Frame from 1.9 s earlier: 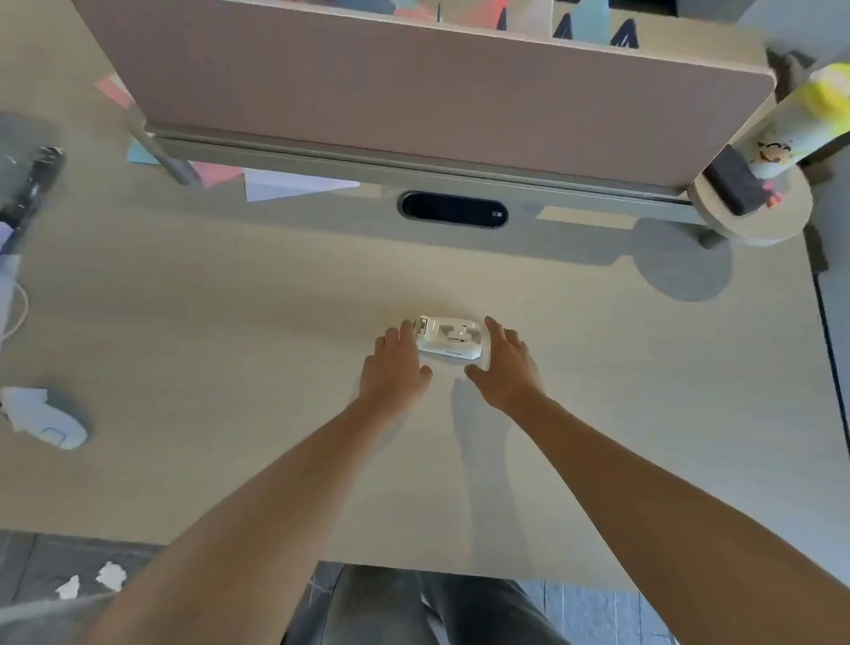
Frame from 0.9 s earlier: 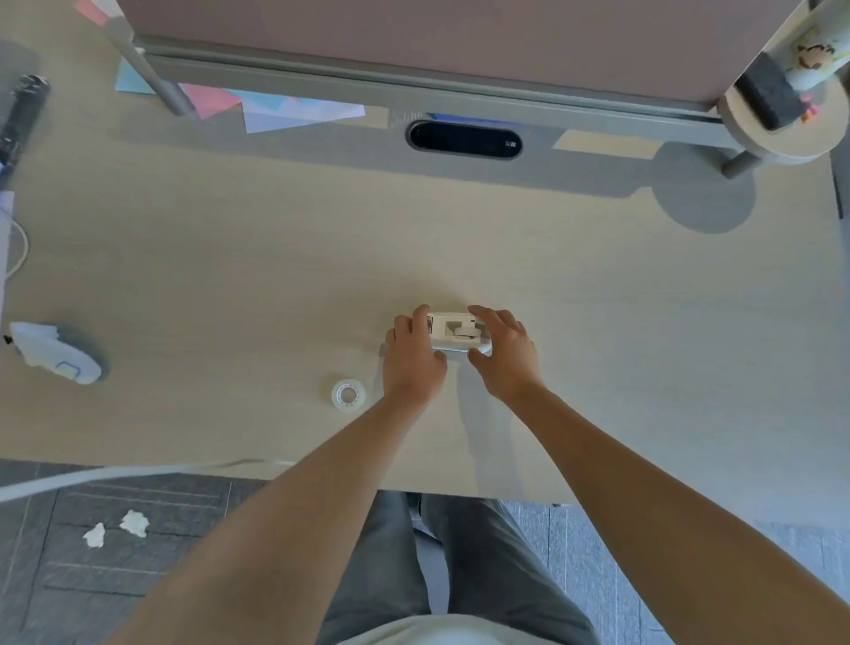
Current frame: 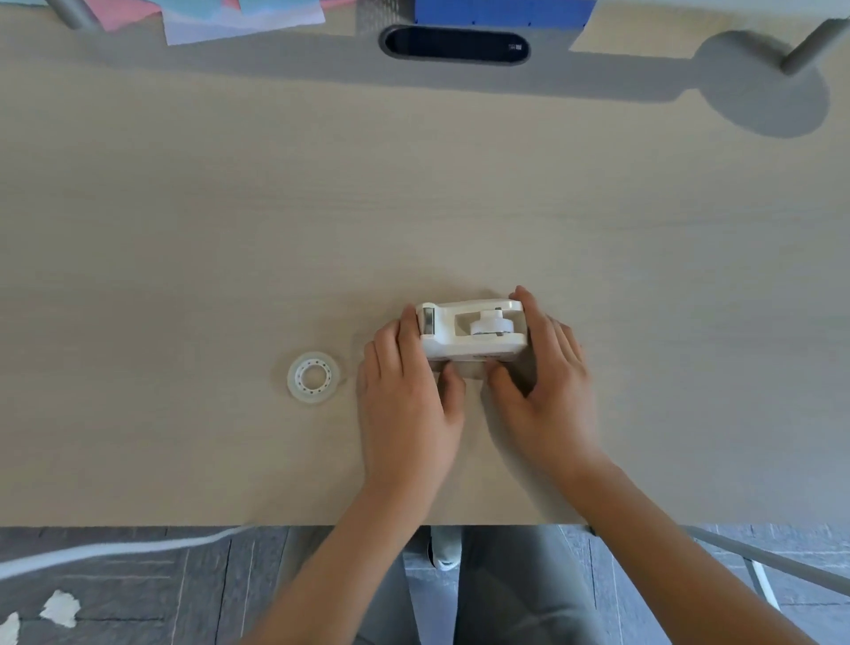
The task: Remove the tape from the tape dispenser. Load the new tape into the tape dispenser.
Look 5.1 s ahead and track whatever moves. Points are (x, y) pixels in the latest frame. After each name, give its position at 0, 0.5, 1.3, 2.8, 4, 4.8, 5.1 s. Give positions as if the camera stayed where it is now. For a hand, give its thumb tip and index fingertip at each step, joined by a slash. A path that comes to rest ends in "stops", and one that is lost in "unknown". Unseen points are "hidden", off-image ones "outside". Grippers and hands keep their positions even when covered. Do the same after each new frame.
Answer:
white tape dispenser: (471, 330) (476, 380) (464, 409) stops
empty white tape ring: (491, 324) (493, 346) (495, 357) (485, 413) (470, 480) (473, 463) (465, 440)
small white tape spindle: (491, 322) (492, 339) hidden (488, 403) (470, 461) (474, 446) (471, 426)
left hand: (441, 368)/(407, 316) (433, 420)/(438, 340) (447, 439)/(452, 347) (448, 434)/(441, 408) (459, 469)/(468, 454) (462, 441)/(474, 449) (453, 425)/(459, 427)
right hand: (503, 369)/(523, 293) (519, 368)/(535, 301) (485, 346)/(472, 327) (513, 397)/(498, 398) (490, 473)/(479, 462) (496, 464)/(487, 449) (477, 443)/(482, 422)

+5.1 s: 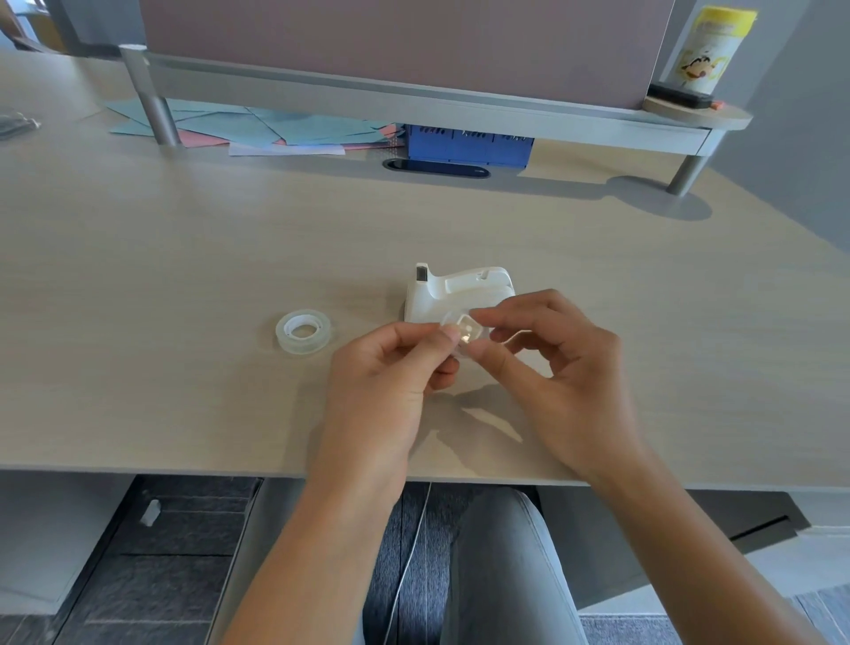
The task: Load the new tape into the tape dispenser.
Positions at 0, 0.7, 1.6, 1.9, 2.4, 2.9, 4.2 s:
empty white tape ring: (462, 332) (441, 357) (434, 373) stops
clear tape roll: (304, 331) (304, 331) (306, 330) (349, 308) (408, 306) (415, 311) (405, 323)
small white tape spindle: (467, 328) (484, 332) (427, 330) (425, 324) (430, 313) (430, 314) (418, 329)
left hand: (449, 333)/(455, 340) (428, 340)/(432, 347) (297, 351)/(305, 323) (339, 313)/(343, 310) (392, 307)/(412, 305) (407, 324)/(417, 307) (411, 346)/(417, 318)
right hand: (475, 345)/(478, 319) (497, 335)/(497, 330) (427, 331)/(416, 322) (426, 333)/(415, 314) (435, 335)/(431, 293) (445, 327)/(445, 305) (431, 322)/(433, 320)

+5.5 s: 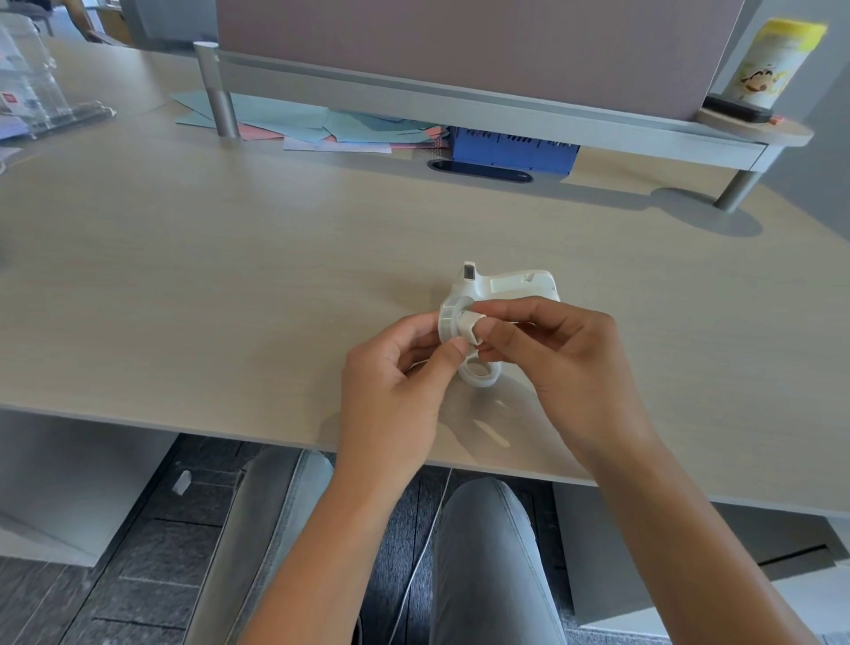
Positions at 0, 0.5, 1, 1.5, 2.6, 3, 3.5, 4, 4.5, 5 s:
clear tape roll: (457, 322) (456, 322) (457, 324) (457, 320) (482, 321) (484, 325) (481, 324) (492, 322) (488, 322) (489, 314)
small white tape spindle: (470, 326) (469, 328) (470, 330) (467, 323) (480, 322) (483, 325) (481, 324) (492, 322) (488, 324) (493, 316)
left hand: (463, 340)/(470, 317) (462, 343)/(470, 317) (466, 341)/(472, 317) (457, 340)/(467, 315) (475, 327)/(469, 318) (477, 331)/(473, 320) (474, 325)/(472, 317) (478, 323)/(479, 321) (468, 323)/(468, 318) (462, 313)/(475, 324)
right hand: (489, 328)/(484, 315) (489, 327)/(481, 314) (492, 325)/(478, 314) (487, 325)/(484, 303) (503, 325)/(492, 319) (507, 327)/(496, 324) (500, 323)/(492, 320) (518, 320)/(496, 317) (510, 322)/(498, 316) (507, 318)/(518, 309)

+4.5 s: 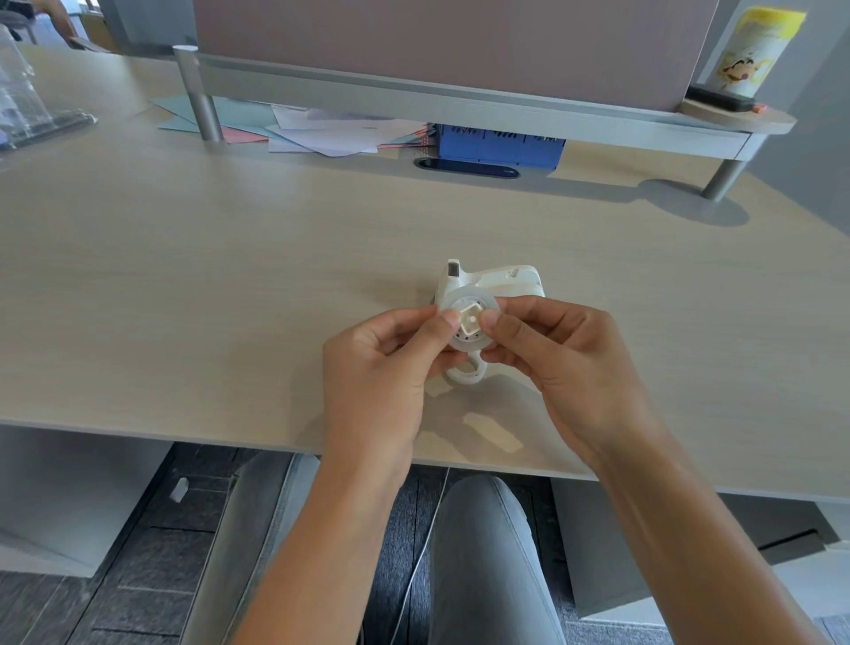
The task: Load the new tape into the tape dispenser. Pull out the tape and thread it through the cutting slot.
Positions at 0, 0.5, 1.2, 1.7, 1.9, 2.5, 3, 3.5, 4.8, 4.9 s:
white tape dispenser: (490, 289) (490, 289) (490, 289) (493, 301) (493, 303) (492, 305) stops
clear tape roll: (470, 319) (471, 311) (506, 300) (547, 253) (532, 257) (523, 270) (508, 273) stops
small white tape spindle: (470, 321) (475, 312) (506, 301) (545, 256) (532, 260) (522, 275) hidden hidden hidden hidden
left hand: (450, 320)/(450, 316) (443, 311)/(455, 321) (481, 296)/(488, 283) (481, 299)/(452, 256) (494, 315)/(470, 259) (495, 314)/(479, 280) (493, 316)/(478, 282) (503, 327)/(485, 280) (522, 342)/(484, 275) (511, 335)/(482, 275)
right hand: (491, 318)/(479, 312) (489, 315)/(500, 305) (525, 303)/(507, 295) (549, 256)/(551, 244) (538, 263)/(540, 251) (524, 274)/(524, 266) (532, 273)/(524, 265) (531, 263)/(513, 262) (532, 263)/(514, 261) (524, 272)/(507, 262)

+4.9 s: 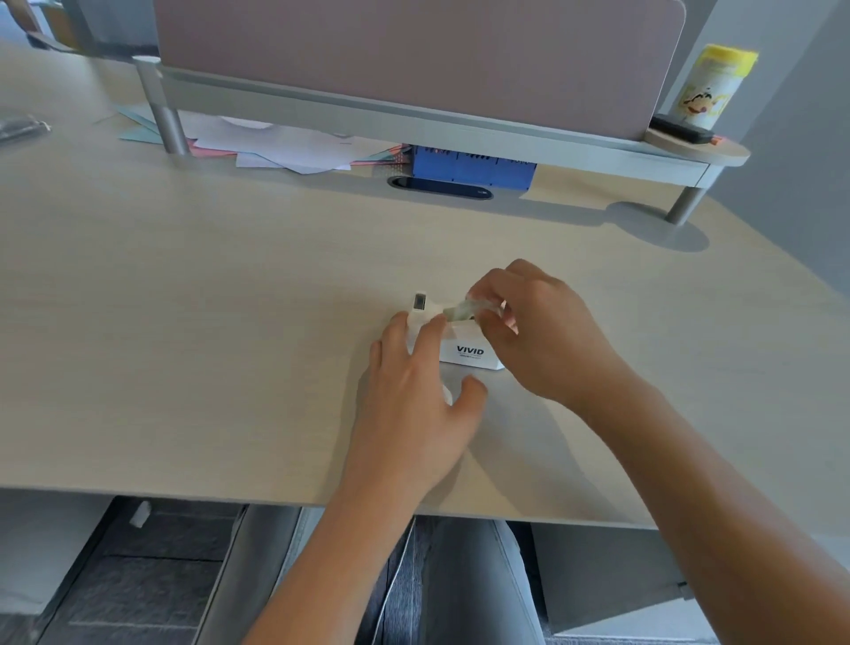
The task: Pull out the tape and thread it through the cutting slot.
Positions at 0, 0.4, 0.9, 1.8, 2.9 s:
clear tape roll: (471, 309) (488, 310) (490, 313) hidden hidden
left hand: (474, 375)/(447, 312) (488, 294)/(466, 311) (469, 294)/(474, 294) (371, 263)/(381, 275) (331, 295)/(335, 295)
right hand: (488, 309)/(472, 298) (512, 316)/(500, 291) (498, 323)/(496, 293) (432, 301)/(458, 275) (417, 287)/(435, 280)

